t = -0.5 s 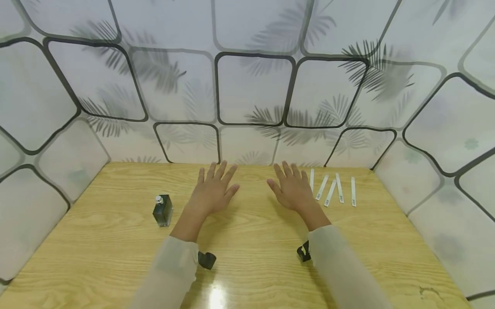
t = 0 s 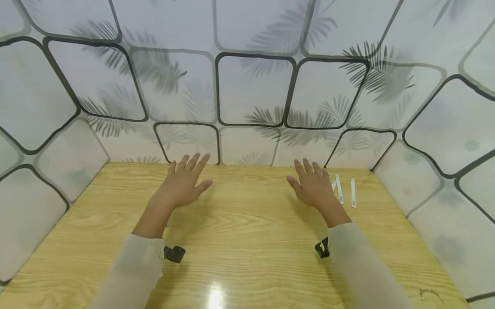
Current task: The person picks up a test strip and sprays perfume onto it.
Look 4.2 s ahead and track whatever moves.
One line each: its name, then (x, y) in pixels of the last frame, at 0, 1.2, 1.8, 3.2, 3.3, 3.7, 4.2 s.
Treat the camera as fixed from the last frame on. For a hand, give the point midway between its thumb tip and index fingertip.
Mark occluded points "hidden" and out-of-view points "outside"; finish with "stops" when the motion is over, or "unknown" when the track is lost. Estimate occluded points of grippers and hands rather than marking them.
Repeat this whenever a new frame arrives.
dark glass perfume bottle: (163, 211) (163, 211) (163, 211) (163, 192) (163, 190) (164, 182) (168, 175)
white paper test strip: (353, 192) (353, 192) (353, 190) (348, 188) (348, 188) (350, 186) (343, 176)
left hand: (210, 167) (168, 189) (170, 203) (169, 190) (169, 188) (167, 172) (171, 164)
right hand: (291, 168) (351, 190) (353, 199) (354, 200) (355, 201) (356, 201) (347, 186)

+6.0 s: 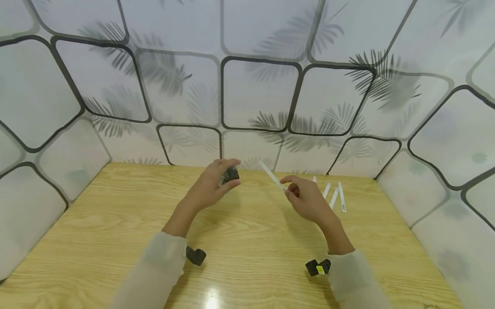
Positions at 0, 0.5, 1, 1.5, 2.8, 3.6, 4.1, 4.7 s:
dark glass perfume bottle: (230, 176) (240, 169) (243, 171) stops
left hand: (240, 172) (250, 166) unknown

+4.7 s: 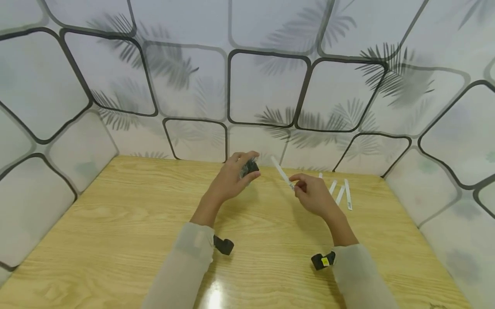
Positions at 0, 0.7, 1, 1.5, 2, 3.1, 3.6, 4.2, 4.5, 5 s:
white paper test strip: (282, 173) (301, 184) (306, 183) (307, 184) (299, 180) stops
white paper test strip: (348, 194) (348, 194) (348, 194) (348, 194) hidden (348, 190) (348, 192) (348, 189) (351, 191) (337, 187)
right hand: (291, 184) (306, 190) (308, 193) (310, 194) (322, 187) (348, 197) (351, 199) (352, 200) (351, 200) (339, 197)

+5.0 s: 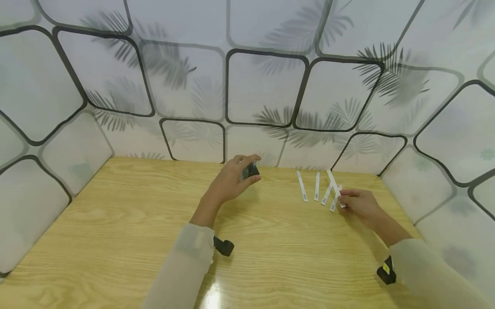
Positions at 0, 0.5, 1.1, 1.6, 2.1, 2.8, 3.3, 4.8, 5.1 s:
white paper test strip: (335, 186) (314, 183) (298, 182) (283, 184) (278, 182) (275, 181) (275, 182) (286, 182) (292, 182)
right hand: (337, 196) (319, 194) (304, 194) (290, 194) (285, 193) (283, 192) (283, 192) (291, 191) (295, 191)

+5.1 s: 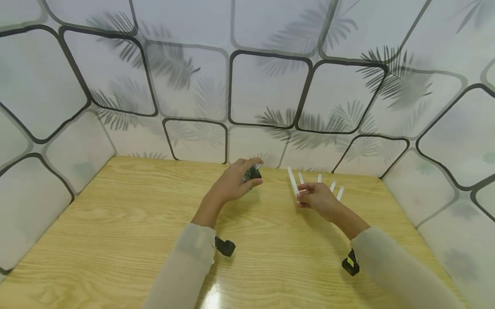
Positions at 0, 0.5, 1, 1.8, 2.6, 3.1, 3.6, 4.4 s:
white paper test strip: (340, 194) (340, 194) (340, 194) (340, 194) (340, 194) (343, 198) (346, 197) (352, 199)
right hand: (296, 192) (297, 193) (297, 196) (304, 195) (327, 196) (328, 202) (341, 204) (353, 205)

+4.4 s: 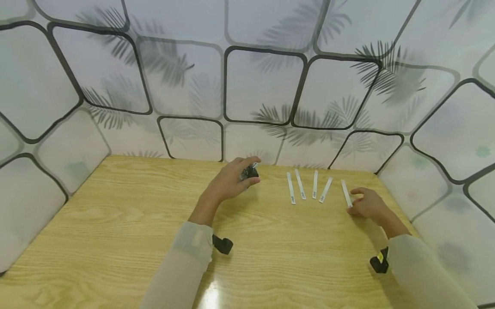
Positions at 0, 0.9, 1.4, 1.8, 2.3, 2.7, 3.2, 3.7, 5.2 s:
white paper test strip: (346, 194) (347, 188) (335, 185) (320, 183) (303, 180) (295, 182) (287, 183) (282, 182) (278, 186)
right hand: (349, 201) (348, 197) (334, 192) (319, 191) (305, 190) (297, 191) (288, 191) (282, 190) (280, 192)

